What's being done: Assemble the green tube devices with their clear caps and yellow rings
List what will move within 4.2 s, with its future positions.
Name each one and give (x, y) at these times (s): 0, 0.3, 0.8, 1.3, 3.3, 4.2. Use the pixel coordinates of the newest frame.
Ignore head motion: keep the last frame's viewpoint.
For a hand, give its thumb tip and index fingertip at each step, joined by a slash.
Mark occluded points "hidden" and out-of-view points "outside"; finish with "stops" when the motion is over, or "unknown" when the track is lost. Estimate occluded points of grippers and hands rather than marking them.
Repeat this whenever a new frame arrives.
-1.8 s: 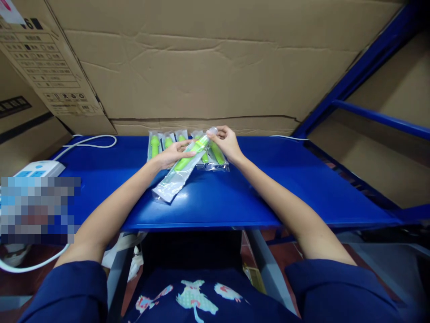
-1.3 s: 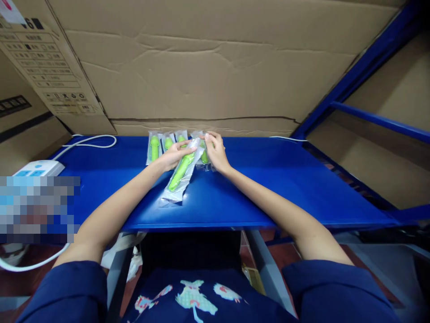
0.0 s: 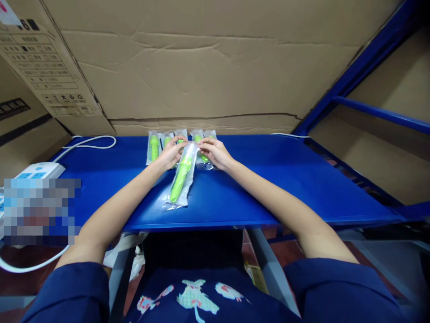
green tube device: (181, 179) (184, 181) (186, 180) (187, 180) hidden (220, 145)
clear plastic sleeve: (182, 178) (185, 179) (186, 180) (189, 178) hidden (224, 148)
left hand: (189, 144)/(185, 141) (189, 136)/(186, 144) (194, 144)/(187, 139) (195, 138)/(196, 149) (156, 145)/(150, 138) (176, 228)/(180, 230)
right hand: (198, 146)/(200, 143) (198, 147)/(201, 146) (192, 144)/(196, 152) (196, 143)/(200, 151) unknown

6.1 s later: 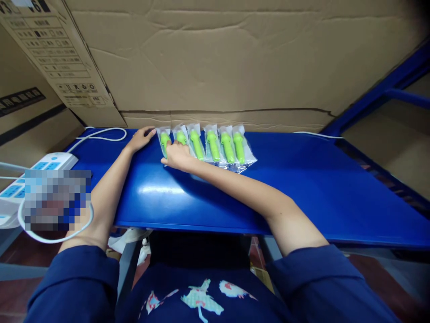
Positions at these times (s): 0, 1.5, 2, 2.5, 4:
green tube device: (165, 144) (187, 145) (162, 127) (158, 145) (152, 135)
green tube device: (181, 139) (181, 139) (181, 139) (181, 139) (207, 146)
clear plastic sleeve: (165, 144) (186, 145) (226, 149) (287, 151) (289, 151)
clear plastic sleeve: (181, 136) (181, 136) (181, 136) (181, 136) (208, 148)
left hand: (157, 131)/(155, 127) (161, 129)/(163, 134) (141, 110)/(153, 119) (163, 118)/(158, 124) (184, 122)/(181, 119)
right hand: (163, 159)/(169, 144) (198, 160)/(187, 140) (241, 166)/(232, 147) (285, 148)/(299, 140) (207, 153)/(213, 154)

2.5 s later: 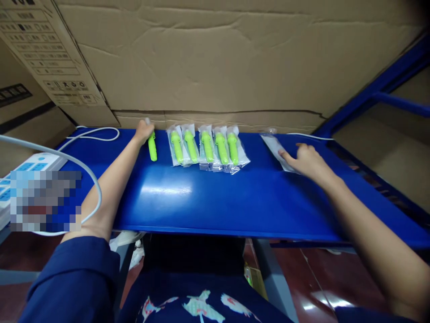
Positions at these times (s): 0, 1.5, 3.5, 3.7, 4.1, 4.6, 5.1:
green tube device: (152, 145) (143, 135) stops
green tube device: (177, 147) (202, 148) (157, 146) stops
green tube device: (191, 146) (191, 146) (191, 146) (190, 146) (197, 157) (206, 156) (186, 135)
clear plastic sleeve: (177, 147) (202, 149) (294, 149) stops
clear plastic sleeve: (191, 146) (191, 146) (191, 146) (189, 146) (198, 158) (209, 164) (243, 159)
left hand: (157, 119)/(153, 124) (178, 123)/(175, 120) (184, 128)/(188, 129) (181, 123)/(183, 127) (188, 125)/(185, 132) (188, 135)/(190, 132) (168, 111)/(171, 108)
right hand: (278, 150)/(291, 143) (200, 155)/(207, 156) (181, 142)/(193, 143) (184, 150)/(192, 149) (196, 158)/(201, 156) (208, 162)/(211, 157) unknown

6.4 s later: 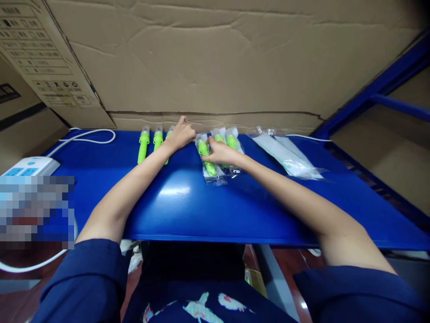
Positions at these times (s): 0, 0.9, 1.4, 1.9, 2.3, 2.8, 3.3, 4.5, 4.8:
green tube device: (206, 159) (209, 167) (213, 171) (190, 136) (184, 147) (179, 140) stops
green tube device: (219, 140) (219, 140) (219, 140) (219, 140) (219, 140) (219, 140) (225, 149) (218, 157) (221, 159)
clear plastic sleeve: (208, 161) (209, 168) (214, 173) (273, 173) (282, 154) (285, 152) (293, 153) stops
clear plastic sleeve: (219, 137) (219, 137) (219, 137) (219, 137) (219, 137) (219, 137) (224, 152) (219, 159) (221, 160)
left hand: (192, 137)/(192, 139) (188, 140)/(193, 142) (189, 146)/(193, 143) (174, 108)/(179, 108) (186, 118)/(190, 117) (187, 132)/(185, 121) (212, 138)/(210, 135) (210, 137)/(211, 137) (194, 129)/(200, 124)
right hand: (202, 158)/(205, 145) (206, 170)/(204, 154) (208, 173)/(203, 155) (263, 174)/(250, 156) (262, 141)/(278, 133) (271, 142)/(282, 135) (221, 137)/(235, 141) (218, 160)/(227, 163) (220, 162)/(224, 161)

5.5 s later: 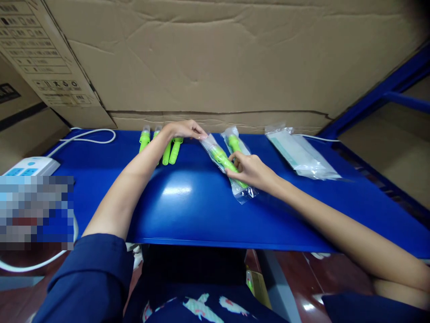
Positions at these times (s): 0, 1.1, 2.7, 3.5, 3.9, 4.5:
green tube device: (227, 166) hidden (181, 155) stops
green tube device: (234, 145) (238, 152) (245, 170) (216, 154) (216, 157) (231, 136)
clear plastic sleeve: (228, 168) (286, 149) (286, 149) hidden hidden hidden
clear plastic sleeve: (235, 144) (239, 153) (245, 170) (286, 152) (295, 154) (287, 153)
clear plastic cap: (230, 134) (229, 134) (224, 147) (207, 130) (208, 134) (207, 126)
yellow ring: hidden hidden hidden (212, 143) (212, 147) (219, 130)
right hand: (227, 170)/(228, 164) (237, 143)/(253, 145) (237, 170)/(236, 156) (267, 143)/(286, 125) (275, 152)/(277, 137) (229, 130)/(230, 148)

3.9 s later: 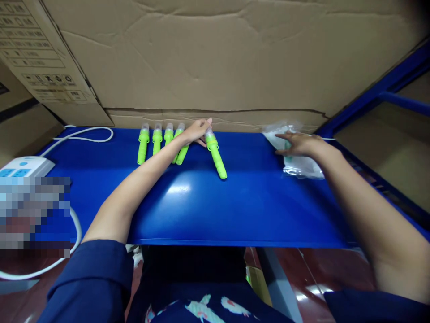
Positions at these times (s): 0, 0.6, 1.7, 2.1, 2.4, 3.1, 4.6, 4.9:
green tube device: (216, 156) (232, 135) (252, 104) (274, 114) (269, 119) (250, 131) (228, 151) (224, 149)
clear plastic sleeve: (294, 153) (311, 155) stops
clear plastic cap: (209, 133) (208, 124) (197, 136) (215, 125) (218, 114) hidden (200, 124) (200, 124)
yellow ring: (212, 145) (220, 129) (231, 109) (256, 114) (250, 120) (235, 128) (214, 143) (211, 140)
left hand: (213, 119)/(211, 129) (220, 137)/(216, 122) (205, 128)/(208, 128) (219, 130)/(217, 126) (223, 122)/(221, 112) (209, 129)/(208, 115) (205, 146)/(208, 146) (205, 142)/(208, 141)
right hand: (274, 151)/(277, 136) (232, 128)/(232, 147) (263, 95)/(268, 96) (290, 107)/(292, 110) (280, 113)/(283, 114) (250, 131)/(258, 131) (223, 162)/(238, 154) (219, 159)/(236, 156)

